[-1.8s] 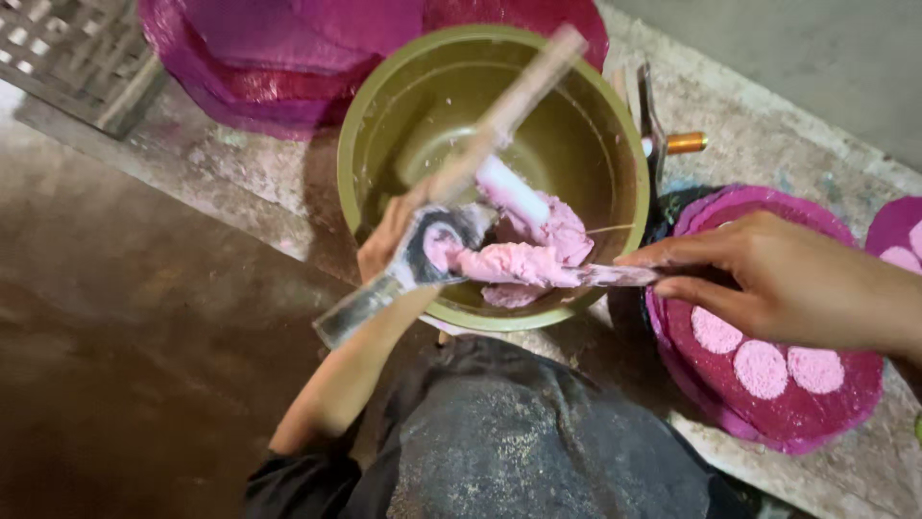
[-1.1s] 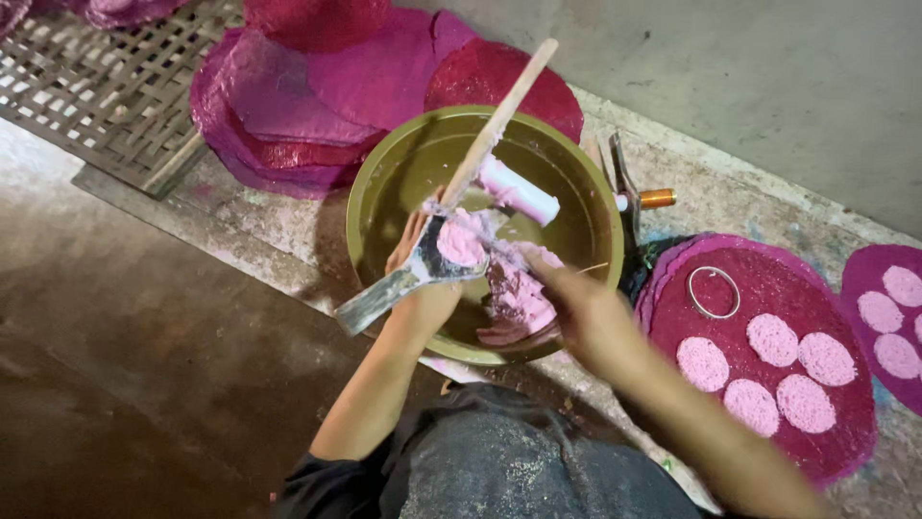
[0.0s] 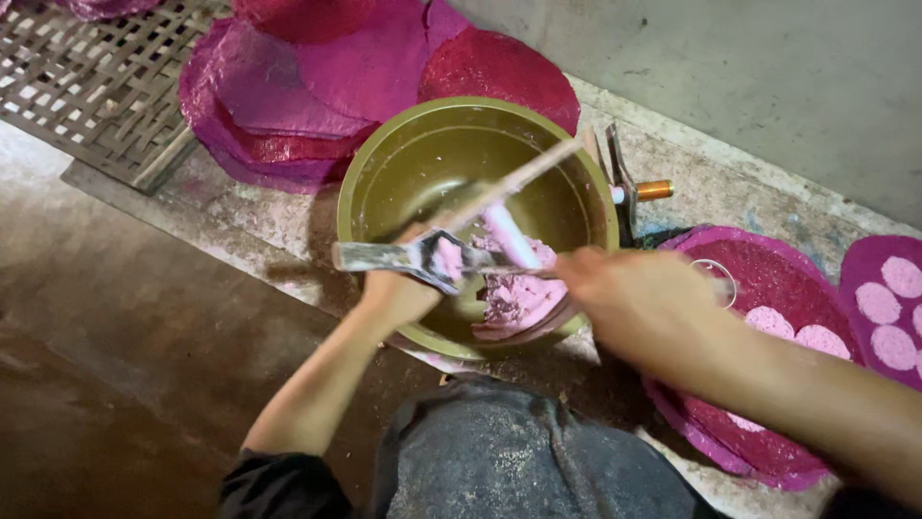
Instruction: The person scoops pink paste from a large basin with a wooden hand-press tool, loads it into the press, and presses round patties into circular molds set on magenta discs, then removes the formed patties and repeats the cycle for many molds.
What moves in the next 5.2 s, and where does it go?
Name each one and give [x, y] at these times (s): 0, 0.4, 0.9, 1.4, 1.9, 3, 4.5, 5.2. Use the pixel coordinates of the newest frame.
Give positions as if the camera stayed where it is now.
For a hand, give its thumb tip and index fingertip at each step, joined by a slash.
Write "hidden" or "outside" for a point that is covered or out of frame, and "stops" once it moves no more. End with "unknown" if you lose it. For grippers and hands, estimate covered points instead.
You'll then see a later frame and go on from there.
wooden hand press with brass barrel: [447, 252] [467, 251] [443, 224] [682, 380] [774, 422] [853, 439] [774, 329] [769, 309]
thin wooden spatula stick: [521, 271] [595, 281] [509, 279] stops
stack of magenta mesh discs with patties: [752, 353] [752, 353] [752, 353] [752, 353] [752, 353] [732, 343] [778, 338] [778, 338]
left hand: [454, 266]/[460, 231] [474, 279]/[480, 232] [460, 271]/[447, 237] [657, 416]/[658, 382] [736, 440]/[767, 406] [641, 346]/[648, 285] [705, 220]/[723, 220] [717, 200]/[731, 207]
right hand: [581, 294]/[555, 268] [510, 284]/[509, 269] [558, 282]/[552, 254] [806, 418]/[856, 359] [854, 512]/[869, 395] [799, 503]/[776, 439] [845, 377]/[785, 418] [812, 351]/[789, 394]

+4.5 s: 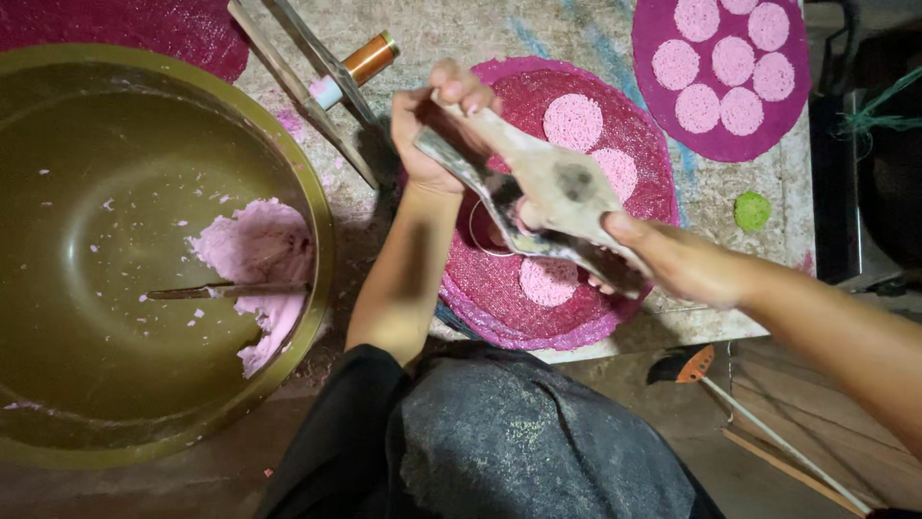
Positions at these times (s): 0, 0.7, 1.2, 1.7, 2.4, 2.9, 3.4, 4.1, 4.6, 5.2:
wooden hand press with brass barrel: [545, 195] [529, 177] [540, 175] [522, 176] [688, 252] [701, 260] [703, 254] [698, 260] [681, 277] [543, 263]
white ring mold: [498, 225] [498, 225] [498, 225] [498, 225] [500, 226] [501, 223] [500, 220] [463, 198] [478, 226] [483, 245]
stack of magenta mesh discs with patties: [555, 205] [555, 205] [555, 205] [555, 205] [555, 205] [555, 205] [555, 205] [553, 226] [559, 211] [559, 211]
left hand: [423, 91]/[438, 84] [421, 56]/[437, 62] [427, 74]/[449, 76] [403, 51]/[455, 51] [484, 264]/[505, 253] [478, 225]/[487, 212] [505, 251]/[491, 146] [432, 227]/[424, 187] [471, 269]/[488, 257] [407, 149]/[489, 141]
right hand: [619, 220]/[594, 266] [580, 211]/[585, 249] [591, 209]/[601, 257] [580, 220]/[563, 223] [711, 330]/[673, 259] [719, 342]/[684, 265] [717, 329]/[671, 267] [712, 334]/[659, 280] [705, 350]/[657, 294] [602, 269]/[577, 306]

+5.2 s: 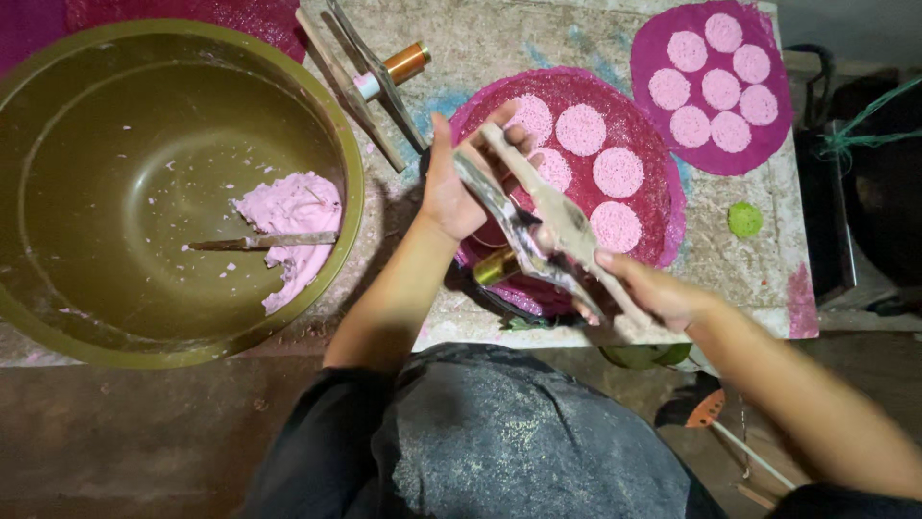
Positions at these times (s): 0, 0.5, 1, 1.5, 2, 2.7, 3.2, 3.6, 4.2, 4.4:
wooden hand press with brass barrel: [547, 234] [504, 191] [508, 175] [526, 174] [506, 169] [694, 228] [587, 258] [475, 410] [233, 302] [154, 272]
white ring mold: [493, 222] [493, 222] [493, 222] [493, 222] [493, 222] [485, 168] [486, 154] stops
left hand: [434, 115]/[504, 112] [376, 106]/[415, 135] [389, 76]/[422, 114] [411, 89]/[436, 119] [406, 79]/[439, 96] [491, 209]/[470, 110] [539, 289]/[571, 214] [448, 396]/[461, 378] [156, 381]/[242, 334] [176, 318]/[178, 288]
right hand: [602, 250]/[579, 289] [547, 211]/[559, 241] [545, 201]/[554, 200] [559, 192]/[569, 202] [547, 195]/[553, 207] [710, 290]/[662, 269] [596, 322]/[614, 306] [548, 411]/[534, 342] [325, 162]/[316, 170] [257, 197]/[244, 180]

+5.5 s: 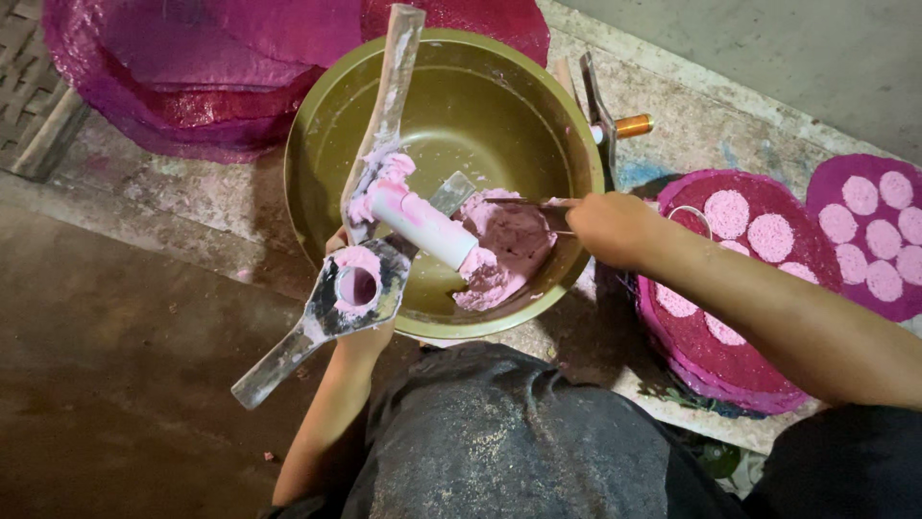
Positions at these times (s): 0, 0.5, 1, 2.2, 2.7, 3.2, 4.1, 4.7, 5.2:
wooden hand press with brass barrel: [363, 262] [358, 260] [345, 269] [346, 257] [377, 259] [362, 255] [354, 231] [334, 217] [321, 231]
lump of pink paste: [507, 248] [507, 248] [507, 248] [507, 248] [501, 260] [485, 275] [454, 264] [483, 257] [483, 257]
left hand: [405, 260]/[369, 226] [398, 253]/[366, 224] [382, 276]/[354, 249] [381, 257]/[355, 236] [408, 248]/[362, 221] [396, 238]/[352, 210] [389, 231]/[363, 202] [371, 259]/[366, 249] [359, 274]/[350, 262]
right hand: [585, 228]/[590, 230] [689, 124]/[689, 122] [619, 158]/[614, 146] [572, 148]/[560, 133] [473, 199]/[460, 195] [499, 194]/[478, 183] [447, 290]/[401, 265] [642, 120]/[643, 94] [556, 148]/[551, 140]

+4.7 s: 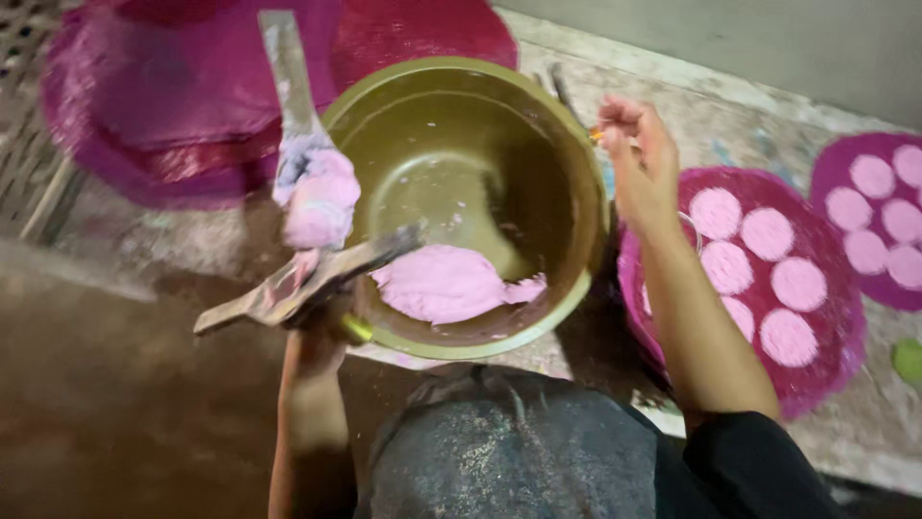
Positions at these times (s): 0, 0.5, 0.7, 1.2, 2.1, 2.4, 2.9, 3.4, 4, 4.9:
wooden hand press with brass barrel: [310, 257] [302, 269] [291, 277] [295, 276] [318, 276] [343, 264] [384, 240] [394, 218] [405, 231] [393, 252]
thin wooden spatula stick: [515, 233] [515, 233] [704, 155] [638, 141] [617, 148] [670, 119] [517, 316] [525, 260] [579, 363] [534, 298]
left hand: [349, 294]/[345, 284] [342, 308]/[334, 296] [339, 300]/[332, 293] [335, 292]/[333, 296] [359, 304]/[359, 301] [358, 307]/[367, 290] [392, 294]/[399, 276] [404, 281]/[414, 260] [403, 283]/[411, 268] [403, 273]/[385, 213]
right hand: [607, 131]/[606, 105] [526, 166]/[523, 157] [561, 152]/[568, 144] [537, 177]/[541, 164] [556, 177]/[571, 178] [642, 162]/[632, 160] [550, 221]/[519, 183] [536, 229]/[522, 195] [575, 261]/[548, 232] [582, 228]/[544, 226]

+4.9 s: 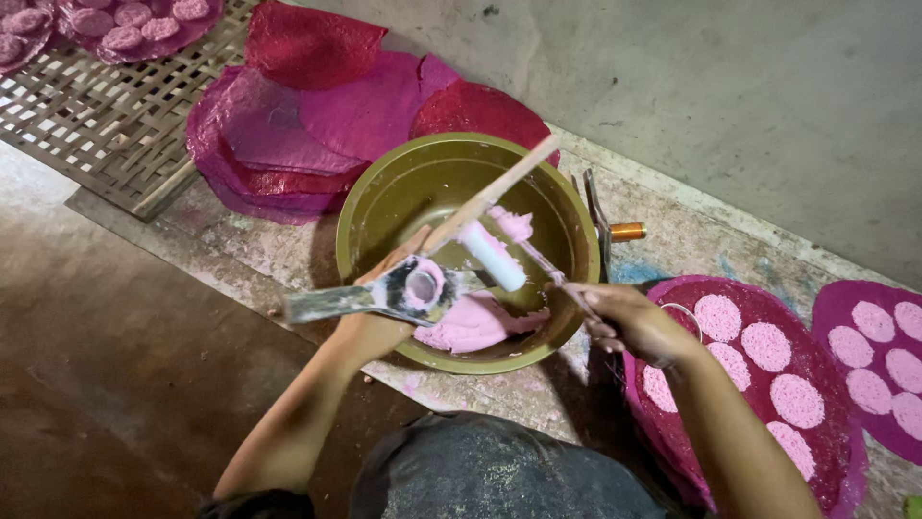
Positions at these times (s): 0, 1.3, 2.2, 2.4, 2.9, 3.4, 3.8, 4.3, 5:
wooden hand press with brass barrel: [429, 277] [463, 267] [434, 230] [410, 233] [373, 245] [392, 266] [417, 267] [397, 257] [680, 432]
thin wooden spatula stick: [547, 268] [497, 291] [477, 277] [480, 279] [506, 248] [509, 264] [459, 294] [495, 300] [495, 300]
left hand: [432, 297]/[430, 244] [450, 273]/[457, 223] [429, 241]/[403, 190] [409, 228]/[389, 184] [390, 279]/[392, 249] [394, 308]/[404, 276] [409, 282]/[404, 226] [422, 289]/[422, 271] [667, 475]/[700, 457]
right hand: [592, 295]/[560, 289] [542, 314]/[513, 280] [507, 308]/[500, 284] [520, 308]/[498, 285] [566, 278]/[537, 243] [556, 291]/[535, 267] [520, 328]/[481, 286] [517, 308]/[514, 247] [711, 472]/[730, 429]

